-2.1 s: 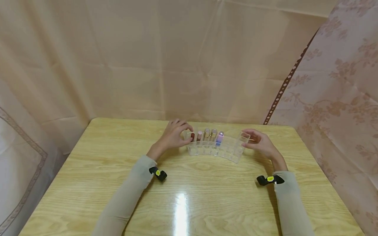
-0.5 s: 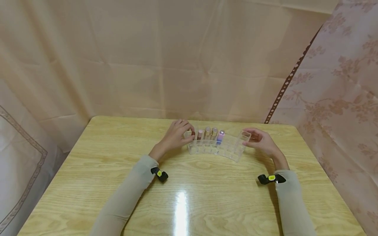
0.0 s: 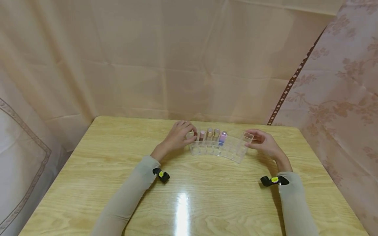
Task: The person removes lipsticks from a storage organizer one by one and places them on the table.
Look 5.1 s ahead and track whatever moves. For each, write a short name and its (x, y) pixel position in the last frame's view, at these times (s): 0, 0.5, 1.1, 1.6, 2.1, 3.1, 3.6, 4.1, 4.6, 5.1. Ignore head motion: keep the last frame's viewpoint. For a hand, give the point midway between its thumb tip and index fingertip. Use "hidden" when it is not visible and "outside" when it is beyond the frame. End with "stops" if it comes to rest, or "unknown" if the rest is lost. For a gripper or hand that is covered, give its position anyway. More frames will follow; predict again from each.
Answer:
dark red lipstick: (196, 135) (195, 135) (195, 135) (195, 136) (195, 136) (195, 135) (194, 135) (191, 131) (185, 126) (181, 123)
left hand: (197, 135) (197, 135) (196, 136) (197, 136) (196, 136) (195, 134) (195, 132) (192, 128) (186, 123) (181, 121)

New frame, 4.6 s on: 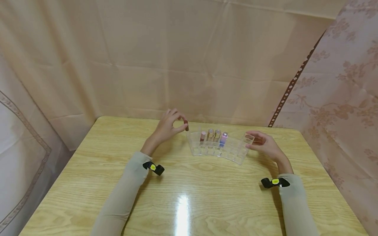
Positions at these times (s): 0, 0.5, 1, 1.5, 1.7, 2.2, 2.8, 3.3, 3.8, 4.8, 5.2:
dark red lipstick: (186, 126) (182, 124) (172, 119) (162, 119) (161, 120) (159, 122) stops
left hand: (187, 124) (182, 121) (172, 117) (162, 117) (161, 119) (160, 120) stops

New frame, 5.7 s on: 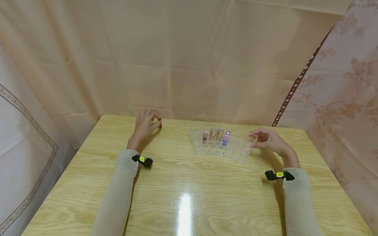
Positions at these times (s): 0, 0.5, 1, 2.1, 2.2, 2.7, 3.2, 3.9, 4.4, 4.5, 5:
left hand: (161, 121) (161, 122) (161, 122) (160, 122) (160, 122) (161, 122) (162, 120) (182, 118) (198, 129) (200, 131) (205, 131)

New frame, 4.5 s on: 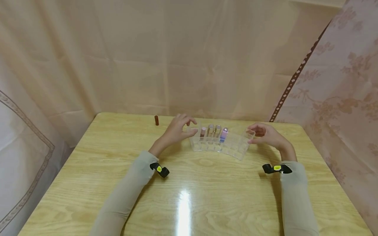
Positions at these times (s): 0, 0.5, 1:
left hand: (197, 128) (203, 129) (205, 130)

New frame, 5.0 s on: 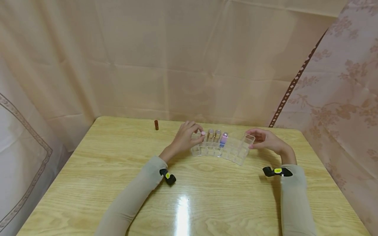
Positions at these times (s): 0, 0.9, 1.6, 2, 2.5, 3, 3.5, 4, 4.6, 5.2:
red lip gloss with pale pink cap: (203, 136) (203, 136) (202, 135) (202, 134) (202, 134) (201, 133) (196, 128) (192, 124) (173, 116) (167, 117)
left hand: (204, 135) (204, 136) (203, 135) (203, 133) (203, 132) (202, 132) (198, 126) (193, 122) (174, 114) (168, 115)

